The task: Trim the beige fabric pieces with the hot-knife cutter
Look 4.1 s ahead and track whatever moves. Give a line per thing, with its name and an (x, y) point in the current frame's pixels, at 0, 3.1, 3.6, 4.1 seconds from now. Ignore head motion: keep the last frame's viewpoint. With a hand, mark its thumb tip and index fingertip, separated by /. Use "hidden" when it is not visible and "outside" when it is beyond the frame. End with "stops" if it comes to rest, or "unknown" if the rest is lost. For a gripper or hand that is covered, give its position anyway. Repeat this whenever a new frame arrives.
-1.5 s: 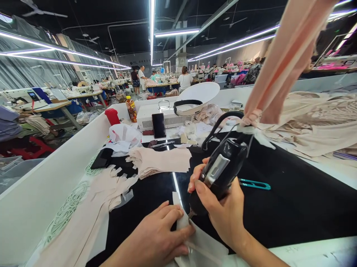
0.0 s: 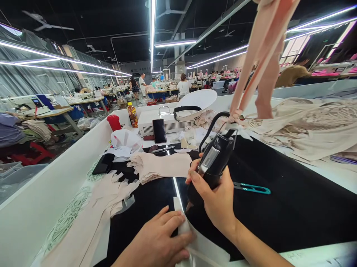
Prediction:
black hot-knife cutter: (212, 163) (249, 146) stops
beige fabric piece: (192, 245) (159, 222) (164, 165) (163, 166)
left hand: (192, 255)/(195, 235) (148, 186)/(149, 198) (145, 151)/(142, 150) (148, 157)/(145, 156)
right hand: (188, 169)/(199, 163) (164, 214)/(168, 215) (179, 153)/(178, 153) (180, 159)/(175, 155)

